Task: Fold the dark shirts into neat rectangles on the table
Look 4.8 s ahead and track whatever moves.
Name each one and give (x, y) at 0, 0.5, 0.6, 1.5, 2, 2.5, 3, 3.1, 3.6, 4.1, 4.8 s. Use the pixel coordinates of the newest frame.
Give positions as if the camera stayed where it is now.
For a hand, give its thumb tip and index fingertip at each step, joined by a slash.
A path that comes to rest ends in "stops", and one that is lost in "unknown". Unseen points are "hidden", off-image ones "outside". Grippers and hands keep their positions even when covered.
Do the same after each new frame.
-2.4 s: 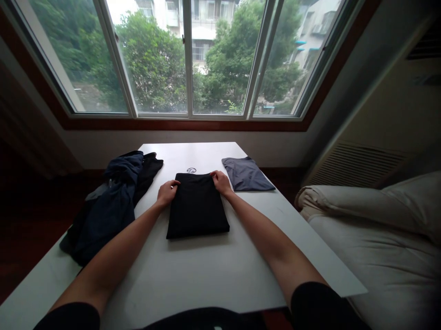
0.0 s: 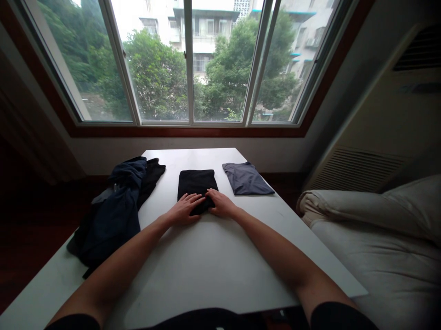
left hand: (198, 215)/(205, 197) (191, 198)/(194, 196) (190, 195)/(193, 195) (187, 198)/(193, 193) (181, 201)/(192, 195) (192, 205)/(195, 195) (195, 205)/(198, 199) stops
right hand: (211, 209)/(205, 196) (206, 208)/(202, 194) (207, 205)/(202, 194) (213, 202)/(204, 193) (218, 200)/(210, 195) (214, 202)/(209, 195) (205, 204)/(200, 198) stops

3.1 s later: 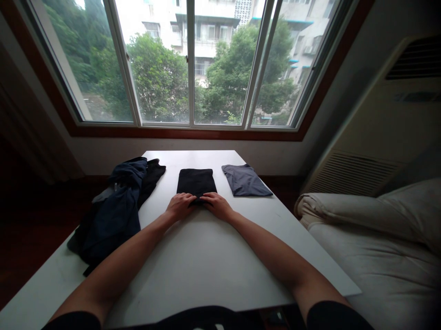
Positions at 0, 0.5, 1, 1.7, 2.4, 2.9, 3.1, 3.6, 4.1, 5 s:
left hand: (196, 205)/(197, 200) (197, 204)/(197, 201) (196, 204)/(197, 200) (196, 205)/(197, 200) (195, 205)/(197, 200) (195, 205)/(197, 200) (195, 205)/(197, 200) (196, 205)/(197, 200) (195, 205)/(197, 200) (187, 203)/(189, 196)
right hand: (204, 204)/(200, 198) (204, 204)/(200, 198) (204, 204)/(199, 198) (203, 204)/(200, 198) (205, 205)/(199, 198) (205, 205)/(199, 198) (205, 205)/(199, 198) (205, 205)/(199, 198) (205, 205)/(199, 198) (215, 202)/(207, 194)

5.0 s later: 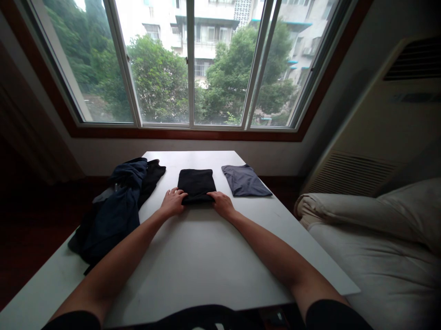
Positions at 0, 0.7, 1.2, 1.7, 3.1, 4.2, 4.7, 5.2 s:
black trousers: (196, 186) (206, 179) (240, 142) (244, 177) stops
black polo shirt with striped sleeve: (151, 178) (151, 178) (151, 178) (151, 178) (171, 184) (190, 200) (191, 198) (187, 194)
left hand: (187, 203)/(189, 196) (183, 155)/(184, 165) (224, 123)/(225, 129) (239, 192)/(241, 191) (188, 191)/(190, 188) (184, 192)/(180, 187) (172, 183)/(176, 180) (168, 184)/(161, 178)
right hand: (215, 202)/(206, 194) (231, 161)/(231, 159) (257, 124)/(258, 126) (259, 186)/(258, 187) (202, 185)/(202, 184) (200, 192)/(200, 186) (216, 179)/(216, 180) (219, 175)/(220, 176)

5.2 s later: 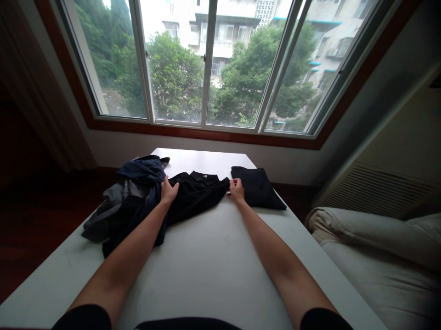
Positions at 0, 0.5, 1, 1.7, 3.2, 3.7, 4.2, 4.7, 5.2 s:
black polo shirt with striped sleeve: (195, 195) (197, 196) (197, 196) (197, 193) (193, 197) (195, 202) (205, 207) (202, 215) (196, 213)
left hand: (177, 183)/(170, 177) (189, 192)/(191, 192) (192, 197)/(193, 192) (186, 190)/(185, 190) (180, 194)/(180, 193) (185, 211)/(190, 214) (226, 233)/(237, 233) (193, 203)/(194, 196) (174, 187)/(174, 189)
right hand: (231, 180)/(231, 180) (217, 188)/(220, 194) (210, 196)/(206, 188) (217, 189)/(216, 188) (225, 192)/(220, 192) (221, 190)/(217, 190) (223, 183)/(221, 191) (217, 191)/(217, 194) (203, 200)/(202, 199)

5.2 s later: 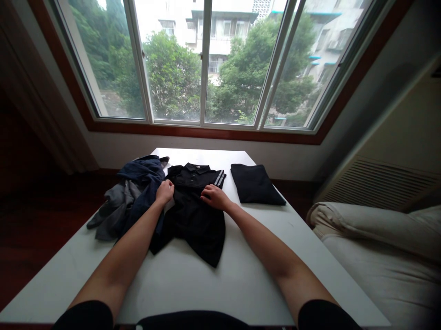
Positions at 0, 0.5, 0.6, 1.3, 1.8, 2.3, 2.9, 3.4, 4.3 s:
black polo shirt with striped sleeve: (194, 210) (198, 207) (199, 207) (201, 210) (201, 209) (199, 209) (204, 208) (204, 209) (208, 208)
left hand: (173, 186)/(174, 187) (184, 193)/(187, 182) (186, 194)/(189, 184) (193, 192)/(191, 193) (190, 191)/(185, 198) (162, 184)/(162, 188) (204, 207)/(204, 197) (204, 206)/(204, 197) (211, 222)/(214, 219)
right hand: (202, 198)/(202, 197) (213, 192)/(213, 188) (216, 191)/(218, 189) (203, 193)/(202, 186) (215, 190)/(216, 186) stops

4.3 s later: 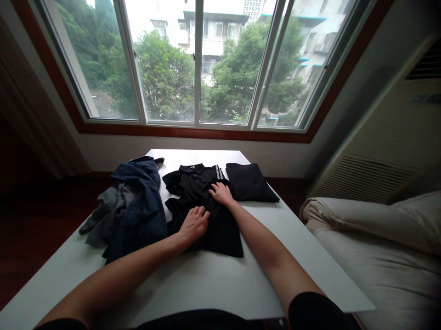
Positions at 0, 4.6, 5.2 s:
black polo shirt with striped sleeve: (205, 207) (194, 213) (194, 213)
pile of navy and gray clothes: (130, 207) hidden (109, 223)

